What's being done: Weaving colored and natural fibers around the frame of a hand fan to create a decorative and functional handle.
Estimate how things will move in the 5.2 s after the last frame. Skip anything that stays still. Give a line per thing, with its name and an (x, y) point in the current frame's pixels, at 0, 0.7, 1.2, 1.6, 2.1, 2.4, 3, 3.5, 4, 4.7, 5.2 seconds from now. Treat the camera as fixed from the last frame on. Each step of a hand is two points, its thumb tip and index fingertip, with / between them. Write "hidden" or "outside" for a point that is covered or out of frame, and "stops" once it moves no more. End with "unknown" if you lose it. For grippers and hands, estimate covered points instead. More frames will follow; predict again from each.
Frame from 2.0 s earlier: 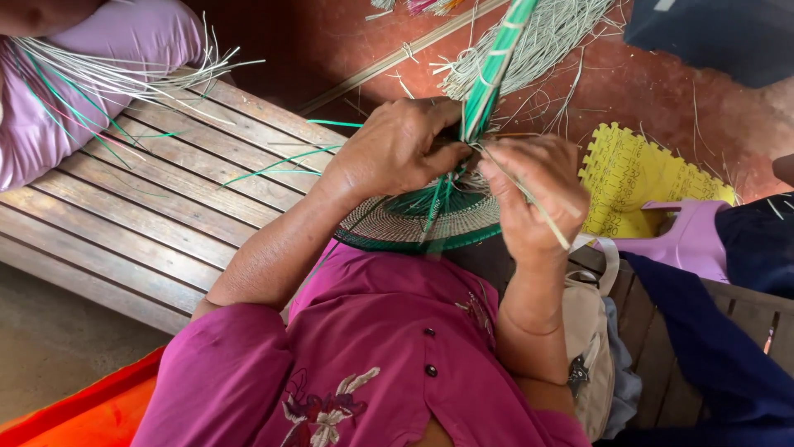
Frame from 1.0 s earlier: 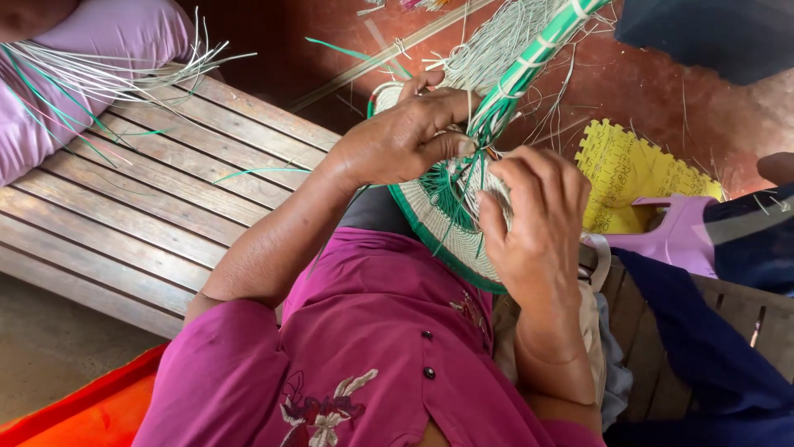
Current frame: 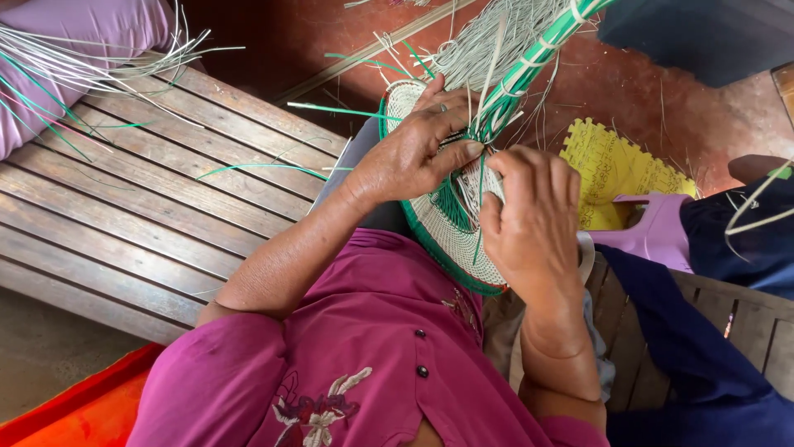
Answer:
green and cream woven hand fan with fiber handle: (460, 181) (467, 181) (464, 161) (472, 180) (475, 181) (478, 181) (475, 161) (469, 167) (470, 181) (471, 186) (464, 198)
left hand: (481, 144)/(468, 150) (487, 143)/(486, 131) (474, 135)/(495, 100) (500, 142)/(539, 123) (508, 139)/(540, 119) (510, 142)/(536, 124) (491, 118)/(475, 138) (486, 130)/(486, 144) (483, 151)/(490, 151) (470, 161)/(494, 160) (473, 172)/(489, 167)
right hand: (490, 194)/(493, 164) (480, 173)/(475, 177) (436, 261)/(418, 243) (509, 185)/(505, 165) (531, 161)/(518, 156) (519, 112)/(512, 118) (515, 164)/(520, 157) (536, 159)/(533, 168) (492, 205)/(489, 201) (456, 197)/(472, 177) (485, 180)/(480, 173)

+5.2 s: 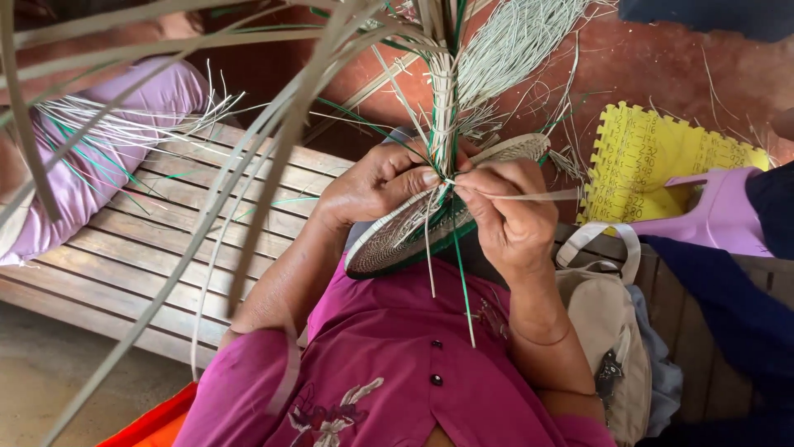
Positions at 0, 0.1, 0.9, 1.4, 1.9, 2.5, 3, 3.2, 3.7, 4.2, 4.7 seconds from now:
left hand: (448, 177)/(466, 169) (452, 174)/(469, 165) (434, 157)/(438, 162) (441, 165)/(438, 172) (448, 172)/(447, 174) (445, 167)/(445, 171) (442, 162)/(437, 172) (443, 161)/(439, 170) (449, 161)/(445, 167) (459, 155)/(455, 161) (451, 154)/(447, 161)
right hand: (462, 182)/(455, 176) (459, 179)/(452, 173) (430, 188)/(438, 187) (454, 180)/(459, 181) (453, 187)/(450, 180) (441, 179)/(433, 170) (471, 169)/(469, 162) (465, 170)/(462, 162) (449, 182)/(461, 178) (458, 180)/(467, 182) (445, 174)/(456, 175)

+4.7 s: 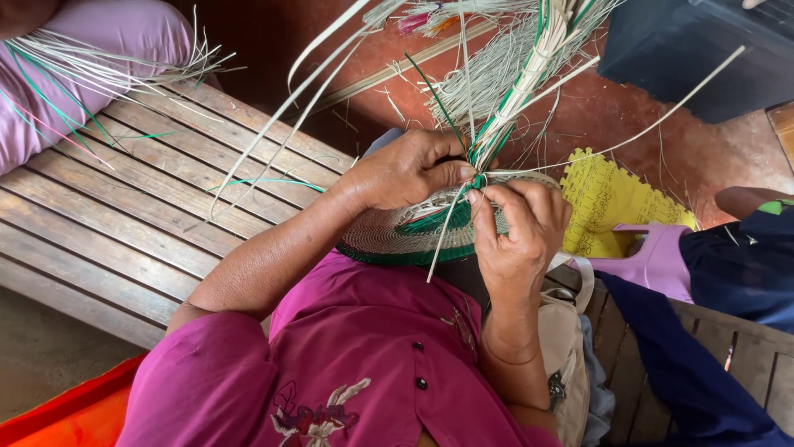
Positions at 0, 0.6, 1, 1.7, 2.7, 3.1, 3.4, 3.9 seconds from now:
left hand: (473, 169)/(465, 174) (475, 174)/(471, 181) (470, 168)/(466, 183) (469, 175)/(459, 186) (478, 181)/(473, 179) (463, 186)/(451, 179) (479, 175)/(467, 180) (478, 176)/(462, 176)
right hand: (472, 188)/(482, 190) (469, 190)/(480, 198) (468, 197)/(472, 198) (432, 199)/(430, 197) (466, 199)/(466, 190) (471, 196)/(466, 170) (525, 210)/(536, 176) (469, 218)/(466, 203)

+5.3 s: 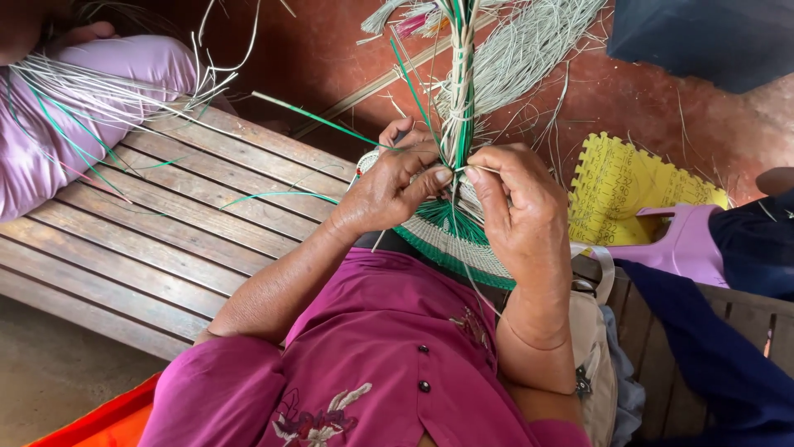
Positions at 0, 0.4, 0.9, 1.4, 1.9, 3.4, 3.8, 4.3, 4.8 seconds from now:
left hand: (452, 176)/(447, 184) (447, 171)/(437, 190) (448, 171)/(441, 185) (451, 170)/(449, 179) (457, 175)/(450, 181) (462, 166)/(449, 178) (463, 166)/(450, 178) (466, 172)/(447, 179) (469, 177)/(452, 189)
right hand: (473, 164)/(469, 165) (471, 166)/(466, 164) (474, 166)/(465, 162) (468, 171)/(461, 165) (478, 173)/(473, 171) (474, 165)/(473, 159) (478, 167)/(468, 156) (453, 193)/(456, 194) (484, 195)/(474, 178)

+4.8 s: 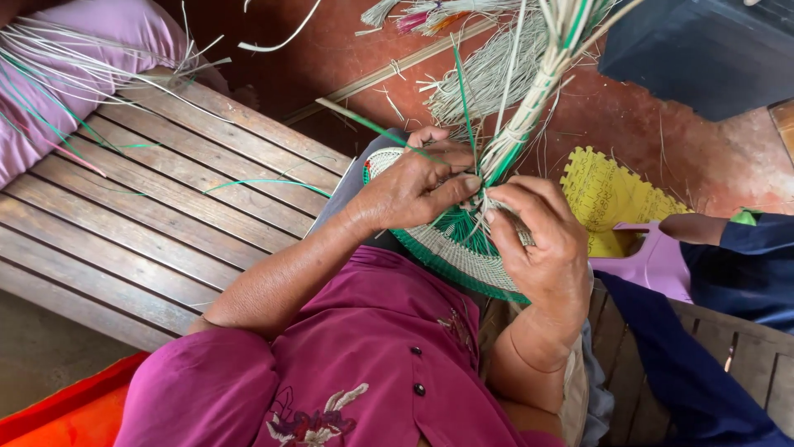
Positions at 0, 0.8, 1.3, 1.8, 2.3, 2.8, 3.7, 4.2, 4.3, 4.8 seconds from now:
green and cream woven hand fan with fiber handle: (466, 211) (461, 216) (460, 210) (467, 214) (443, 217) (443, 226) stops
left hand: (480, 187)/(461, 197) (484, 190)/(460, 195) (475, 187)/(453, 198) (473, 183)/(448, 190) (432, 183)/(458, 171) (436, 192)/(460, 188) (444, 192)/(453, 189) (438, 192)/(457, 193) stops
right hand: (495, 207)/(488, 190) (488, 206)/(480, 203) (472, 201)/(476, 192) (488, 200)/(493, 188) (458, 278)/(446, 255) (459, 206)/(434, 203) (407, 256)/(402, 251) (452, 236)/(454, 225) (453, 236)/(451, 232) (469, 236)/(460, 229)

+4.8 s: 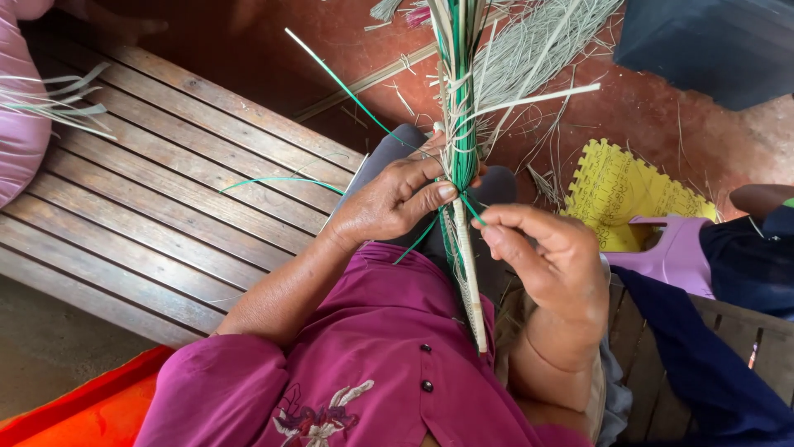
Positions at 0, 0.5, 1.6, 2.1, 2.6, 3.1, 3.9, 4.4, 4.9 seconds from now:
green and cream woven hand fan with fiber handle: (459, 219) (467, 181) (495, 203) (501, 207) (498, 200) (507, 204) (502, 205) (502, 216) (488, 191)
left hand: (458, 190)/(478, 183) (475, 146)/(475, 147) (521, 177)/(503, 185) (520, 174)/(516, 181) (504, 168)/(521, 158) (520, 180)/(526, 175) (505, 169)/(522, 167) (487, 179)/(482, 184) (492, 147)/(469, 152)
right hand: (488, 230)/(478, 223) (555, 196)/(525, 167) (494, 215)/(491, 212) (533, 207)/(527, 194) (506, 234)/(497, 218) (457, 237)/(456, 225) (477, 232)/(483, 222) (504, 192)/(498, 165) (522, 185)/(515, 170)

